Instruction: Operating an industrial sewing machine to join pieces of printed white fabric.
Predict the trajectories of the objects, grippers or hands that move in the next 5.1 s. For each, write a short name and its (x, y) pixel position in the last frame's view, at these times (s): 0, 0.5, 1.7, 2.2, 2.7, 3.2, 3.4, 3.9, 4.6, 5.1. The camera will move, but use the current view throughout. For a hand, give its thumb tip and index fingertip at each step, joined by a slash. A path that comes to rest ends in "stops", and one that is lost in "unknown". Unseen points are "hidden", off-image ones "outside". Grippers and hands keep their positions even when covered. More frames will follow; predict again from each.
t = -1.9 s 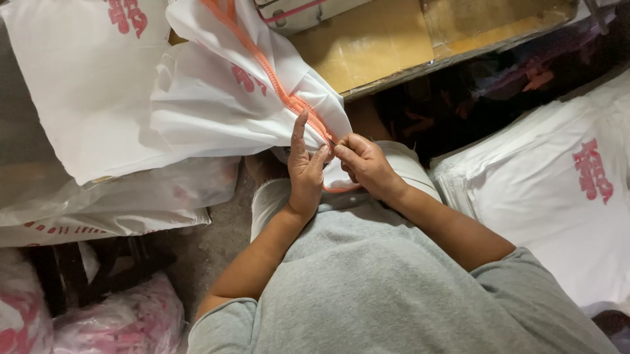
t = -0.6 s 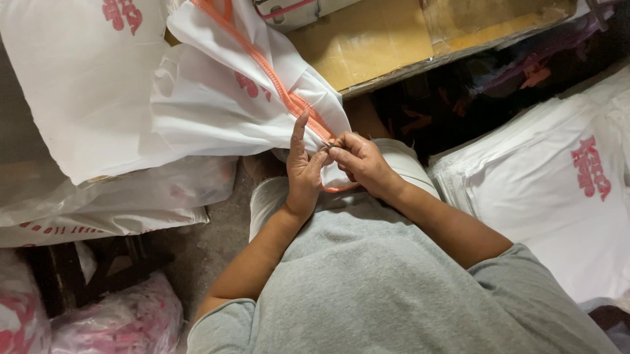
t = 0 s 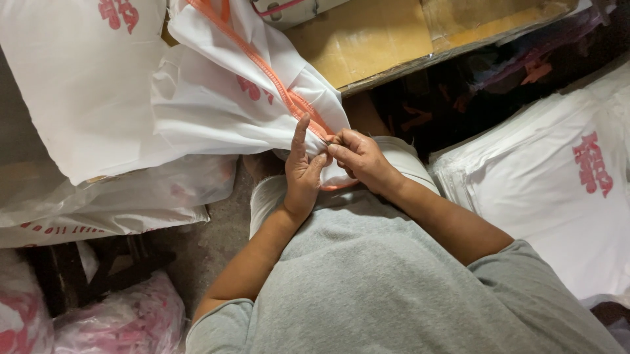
blue and black thread snips: (331, 144) (329, 142) (325, 142) (323, 139) (322, 135) (322, 141) stops
left hand: (325, 155)/(305, 120) (327, 154)/(302, 118) (323, 158)/(299, 122) (321, 163)/(299, 127) (321, 161)/(294, 123) (308, 143)/(274, 110) (313, 146)/(277, 111) (316, 147)/(279, 112) (317, 150)/(284, 115) (315, 151)/(286, 118)
right hand: (330, 144)/(333, 151) (327, 143)/(331, 150) (325, 143)/(326, 149) (323, 142)/(324, 147) (322, 138)/(323, 144) (321, 144)/(322, 147) (320, 145)/(319, 146) (320, 144)/(320, 149) stops

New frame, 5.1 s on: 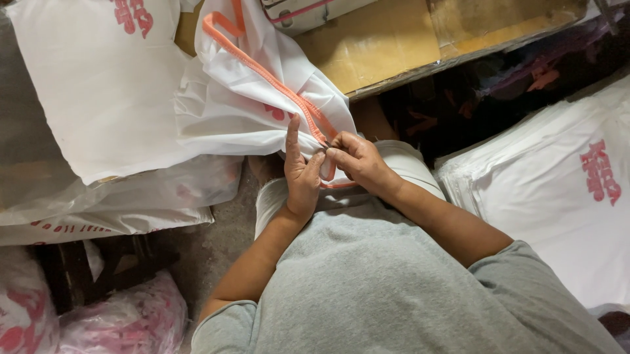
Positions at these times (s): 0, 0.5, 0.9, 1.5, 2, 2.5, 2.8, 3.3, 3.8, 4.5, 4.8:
white printed fabric piece with orange trim: (274, 106) (276, 107) (278, 107) (279, 105) (282, 104) (284, 104) (282, 105) (282, 105) (279, 108) (198, 16) outside
blue and black thread snips: (329, 148) (330, 145) (331, 145) (330, 142) (330, 142) (330, 139) (329, 141) (387, 89) (452, 32) (457, 1) outside
left hand: (322, 154)/(294, 121) (319, 148)/(295, 115) (319, 145)/(295, 113) (321, 146)/(297, 115) (322, 139)/(292, 109) (324, 140)/(290, 109) (320, 141)/(288, 111) (319, 143)/(289, 113) (330, 178)/(329, 147) (293, 97)/(284, 82) outside
right hand: (330, 149)/(330, 153) (332, 146)/(332, 152) (332, 145)/(331, 152) (333, 143)/(332, 150) (333, 143)/(334, 152) (331, 141)/(331, 149) (331, 142)/(330, 149) (331, 138)/(329, 147) (439, 36)/(454, 27) (451, 4)/outside outside

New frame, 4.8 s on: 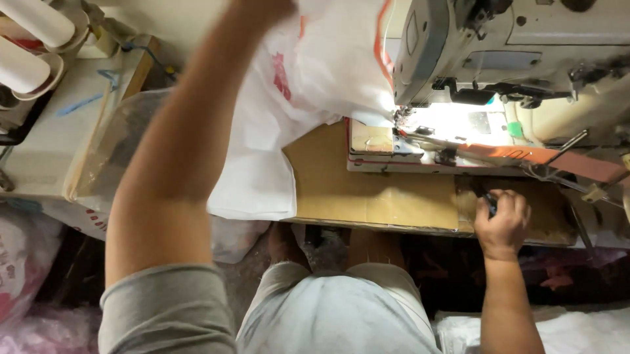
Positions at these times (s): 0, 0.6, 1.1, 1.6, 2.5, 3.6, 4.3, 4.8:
white printed fabric piece with orange trim: (305, 64) (289, 85) stops
blue and black thread snips: (487, 201) (494, 212) stops
white Hello Kitty fabric panel: (254, 162) (216, 156) (224, 148) (311, 250) (326, 188) (381, 188) (379, 188) (356, 156)
left hand: (307, 116)/(300, 90) (272, 207)/(270, 207) (220, 187)/(227, 170) (270, 183)/(280, 173) (399, 168)/(405, 142) (352, 222)/(355, 220) (339, 197)/(353, 202) (391, 166)/(402, 152)
right hand: (483, 201)/(491, 195) (353, 214)/(355, 207) (280, 177)/(269, 169) (411, 173)/(406, 166) (388, 172)/(382, 176) (404, 191)/(401, 186) (417, 183)/(419, 186) (386, 173)/(386, 175)

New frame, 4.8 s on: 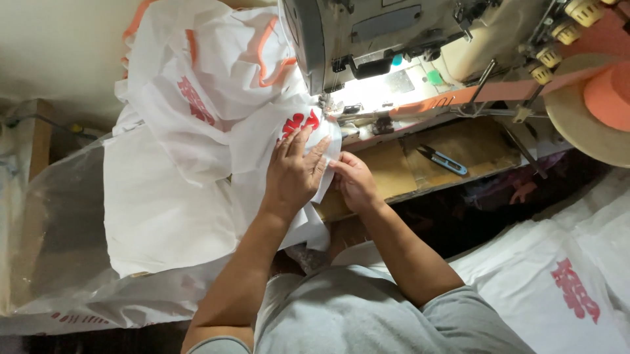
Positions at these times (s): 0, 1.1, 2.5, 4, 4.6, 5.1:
white Hello Kitty fabric panel: (276, 162) (287, 144) (314, 154) (262, 125) (249, 104) (249, 104)
white Hello Kitty fabric panel: (165, 211) (165, 211) (165, 211) (165, 211) (144, 204) (137, 202)
left hand: (323, 154)/(329, 136) (316, 155)/(325, 140) (305, 213)/(312, 204) (321, 146)/(319, 124) (225, 209)/(227, 198) (187, 235)/(177, 219)
right hand: (326, 160)/(328, 161) (465, 156)/(459, 151) (338, 163)/(336, 159) (333, 153)/(333, 157) (362, 170)/(362, 172) (189, 222)/(185, 224)

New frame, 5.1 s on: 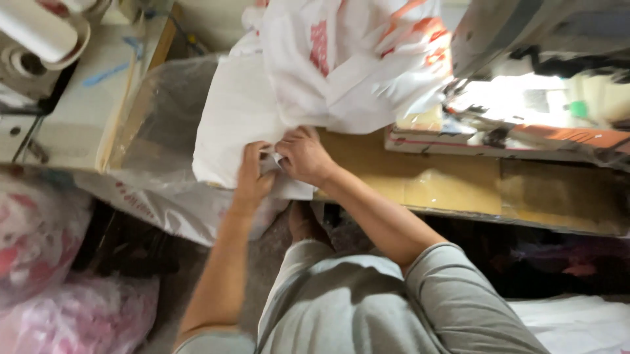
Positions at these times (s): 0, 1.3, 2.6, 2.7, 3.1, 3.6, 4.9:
white Hello Kitty fabric panel: (246, 118) (370, 156) (380, 138) (379, 136) (380, 128) (380, 141) (387, 139)
left hand: (269, 166)/(266, 148) (440, 134)/(451, 113) (432, 137)/(443, 121) (433, 142)/(445, 125) (435, 120)/(434, 89) (430, 92)/(410, 71) (437, 102)/(434, 79)
right hand: (282, 153)/(278, 153) (430, 147)/(425, 144) (420, 151)/(423, 144) (421, 151)/(422, 145) (441, 142)/(430, 143) (420, 156)/(415, 158) (427, 150)/(426, 153)

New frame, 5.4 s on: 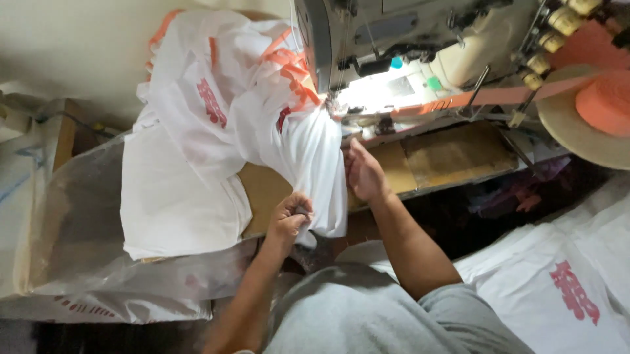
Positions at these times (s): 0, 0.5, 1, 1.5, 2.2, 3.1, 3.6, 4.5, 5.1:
white Hello Kitty fabric panel: (307, 157) (319, 165) (286, 121) (268, 103) stops
white Hello Kitty fabric panel: (180, 202) (180, 202) (180, 202) (180, 202) (178, 191) (282, 224) (288, 204) (307, 165) (324, 180)
left hand: (310, 218)/(311, 209) (295, 209)/(310, 193) (323, 145)/(332, 126) (322, 116)/(308, 93) (221, 224)/(222, 224) (232, 165)/(232, 159) (344, 157)/(337, 131) (320, 180)/(326, 169) (292, 218)/(311, 204)
right hand: (352, 141)/(338, 154) (356, 174)/(354, 172) (329, 151)/(332, 152) (341, 146)/(340, 154) (273, 185)/(273, 182) (344, 140)/(349, 139) (333, 178)/(331, 179) (344, 161)/(340, 162) (349, 169)/(348, 168)

